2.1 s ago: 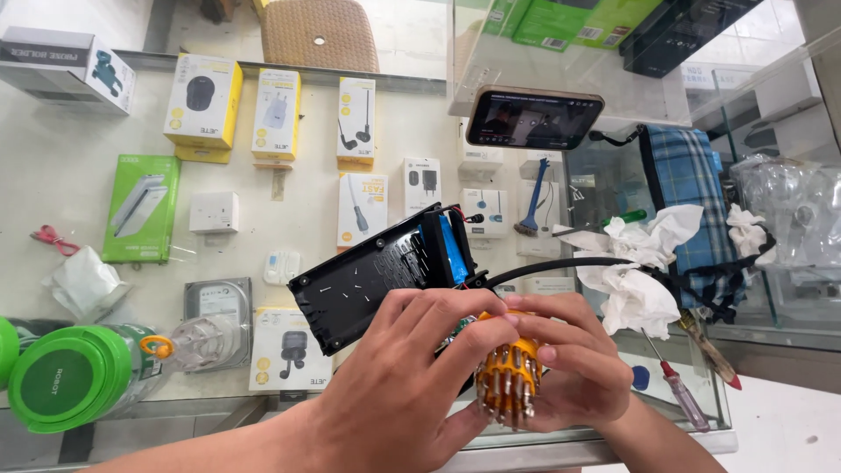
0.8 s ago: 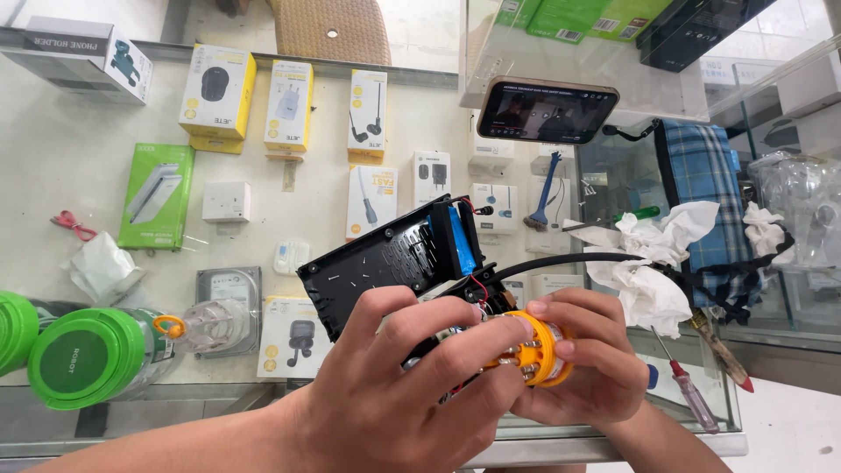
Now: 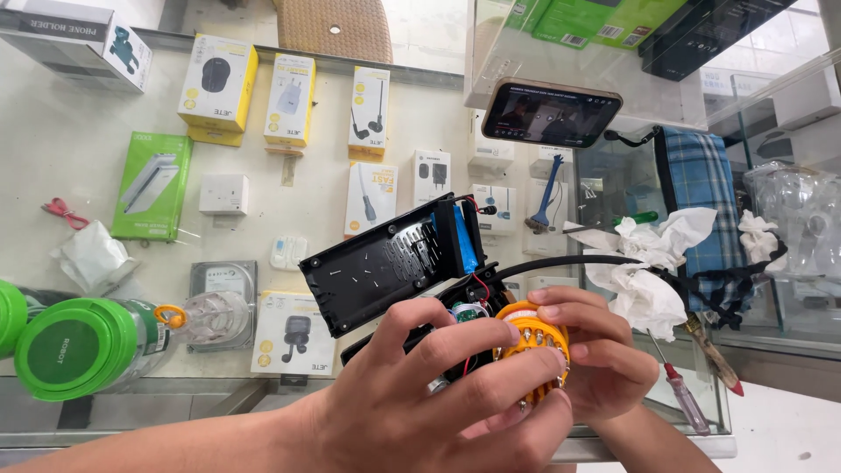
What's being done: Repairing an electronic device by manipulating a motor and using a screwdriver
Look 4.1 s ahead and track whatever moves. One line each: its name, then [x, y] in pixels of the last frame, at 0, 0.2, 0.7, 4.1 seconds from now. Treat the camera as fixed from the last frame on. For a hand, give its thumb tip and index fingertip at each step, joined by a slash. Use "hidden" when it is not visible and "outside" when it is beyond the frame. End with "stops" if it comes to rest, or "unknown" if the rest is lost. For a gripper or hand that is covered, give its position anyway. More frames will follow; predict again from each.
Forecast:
left hand: [565, 434]/[554, 398] [563, 431]/[550, 386] [537, 380]/[547, 374] unknown
right hand: [539, 364]/[580, 352] [525, 377]/[580, 356] [537, 402]/[581, 358] unknown

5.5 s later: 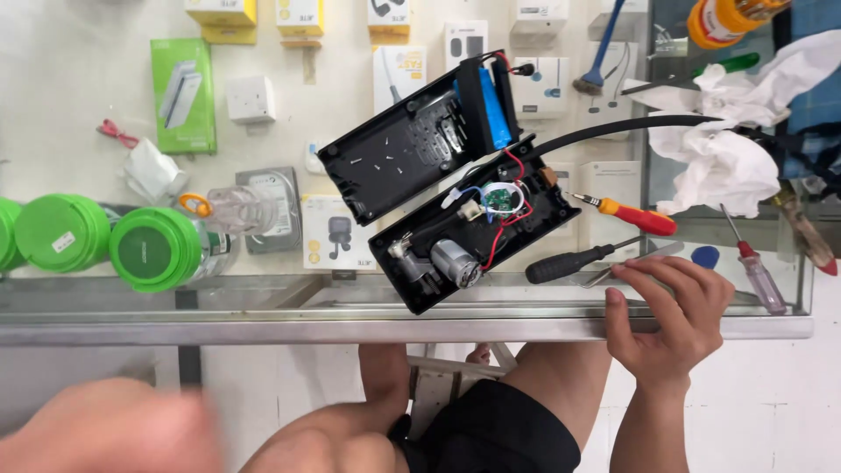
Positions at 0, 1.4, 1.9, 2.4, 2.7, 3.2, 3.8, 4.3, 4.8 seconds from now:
small silver motor: [455, 263] [455, 263] [455, 263] [455, 263] [455, 263] [455, 263] [462, 272] [461, 276] [466, 278]
curved metal tweezers: [644, 259] [644, 259] [644, 259] [644, 259] [644, 259] [596, 277] [535, 299] [519, 303] [503, 304]

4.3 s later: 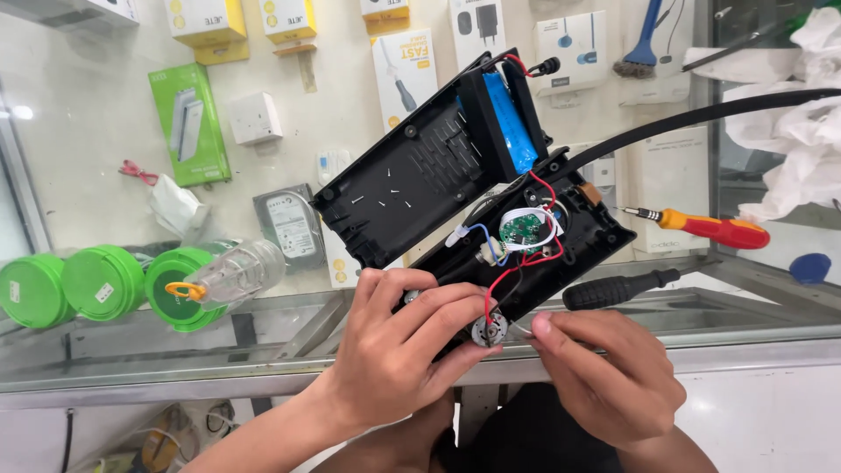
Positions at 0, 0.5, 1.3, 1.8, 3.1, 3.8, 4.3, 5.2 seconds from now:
curved metal tweezers: [559, 340] [537, 335] [537, 333] [550, 336] [558, 339] [552, 341] [556, 342] [586, 347]
left hand: [498, 339]/[482, 306] [489, 330]/[480, 300] [476, 325]/[472, 297] [444, 301]/[470, 294] [436, 299]/[463, 299] [436, 307]/[462, 300] [441, 306]/[466, 298] [444, 302]/[465, 298]
right hand: [536, 329]/[542, 325] [542, 322]/[545, 326] [537, 321]/[540, 325] [537, 312]/[540, 323] [542, 318]/[539, 322] [541, 310]/[543, 325] [559, 319]/[555, 333] [551, 330]/[570, 327]

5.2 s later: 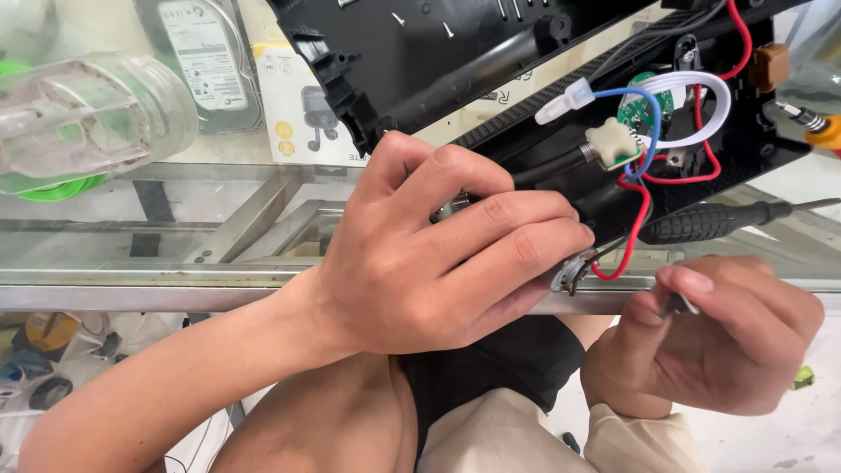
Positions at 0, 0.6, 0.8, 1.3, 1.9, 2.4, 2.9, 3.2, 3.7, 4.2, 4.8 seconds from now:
small silver motor: [565, 273] [561, 273] [559, 271] [566, 272] [581, 279] [562, 253] hidden hidden hidden [626, 257] [590, 258]
curved metal tweezers: [681, 302] [612, 303] [607, 297] [603, 294] outside outside outside outside outside hidden hidden
red and yellow screwdriver: [828, 133] [828, 133] [828, 133] [828, 133] [828, 133] [828, 133] outside outside [722, 313] [672, 333] [608, 305]
left hand: [552, 237]/[574, 229] [541, 232]/[573, 228] [528, 227]/[569, 227] [526, 228]/[574, 228] [547, 239]/[587, 233] [580, 247]/[609, 250] [634, 295]/[650, 262] [678, 326]/[682, 295] [639, 255]/[651, 250] [605, 261]/[605, 243] [574, 271]/[577, 257]
right hand: [659, 281]/[688, 280] [621, 295]/[646, 292] [614, 291]/[642, 288] [614, 292]/[639, 292] outside outside outside outside [753, 317]/[787, 319] [704, 328]/[747, 330] [685, 311]/[712, 302]

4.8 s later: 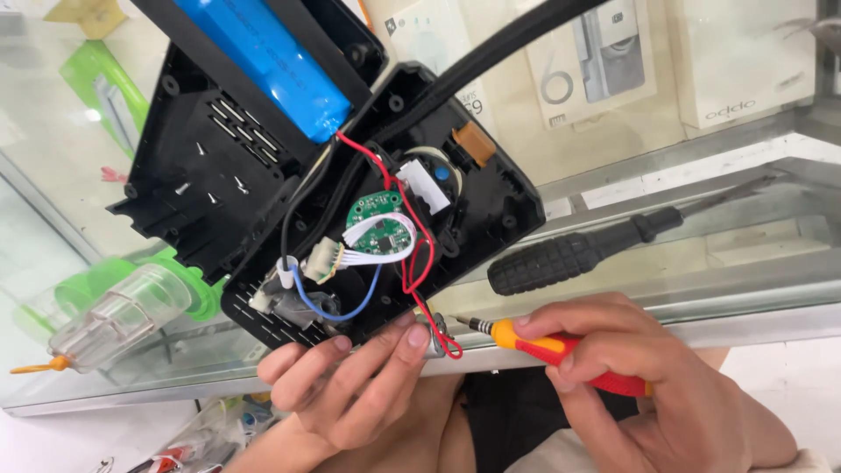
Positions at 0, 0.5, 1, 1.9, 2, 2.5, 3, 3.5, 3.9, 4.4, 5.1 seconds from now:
small silver motor: [432, 334] [428, 331] [429, 331] [435, 319] [435, 315] [413, 340] [415, 344] [409, 340] [400, 339] [396, 335] [391, 334]
red and yellow screwdriver: [559, 352] [547, 354] [544, 371] [539, 370] [532, 367] [527, 362] [535, 366] [549, 374] [580, 360] [613, 346] [616, 344]
left hand: [404, 355]/[416, 337] [391, 355]/[409, 337] [358, 336]/[410, 351] [390, 337]/[420, 335] [396, 335]/[418, 329] [398, 349]/[398, 347] [409, 337]/[397, 364] [404, 344]/[387, 378] [395, 338]/[372, 373] [387, 338]/[376, 368] [382, 340]/[374, 361]
right hand: [562, 373]/[568, 366] [555, 371]/[542, 355] [553, 395]/[545, 375] [546, 386]/[545, 381] [542, 385]/[533, 368] [526, 420]/[513, 378] [517, 418]/[509, 383] [506, 398]/[509, 378] [545, 355]/[537, 365] [603, 356]/[559, 342] [601, 345]/[576, 373]

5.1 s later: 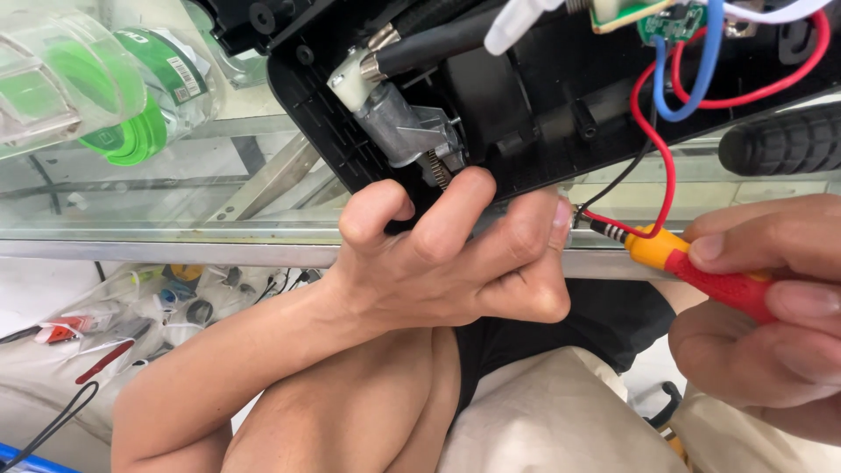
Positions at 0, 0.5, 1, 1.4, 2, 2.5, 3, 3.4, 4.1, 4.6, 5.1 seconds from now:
small silver motor: [569, 213] [569, 216] [564, 223] [560, 229] [553, 240] [589, 301] [594, 279] [580, 269] [590, 241] [595, 204] [585, 207]
red and yellow screwdriver: [716, 276] [718, 274] [715, 280] [702, 288] [826, 263] outside [823, 295] [804, 290] [786, 283] [769, 276] [760, 274]
left hand: [534, 221]/[535, 249] [531, 223]/[528, 260] [491, 231]/[522, 262] [492, 230]/[525, 264] [522, 237]/[518, 260] [542, 291]/[565, 284] [547, 279]/[561, 266] [542, 271]/[560, 257] [554, 251]/[552, 253] [549, 243]/[550, 244] [539, 230]/[539, 244]
right hand: [774, 274]/[725, 302] [774, 279]/[746, 274] [786, 288]/[735, 304] [786, 273]/[737, 280] outside/[827, 241] outside outside outside outside/[832, 270] [755, 289]/outside [773, 306]/[819, 260]

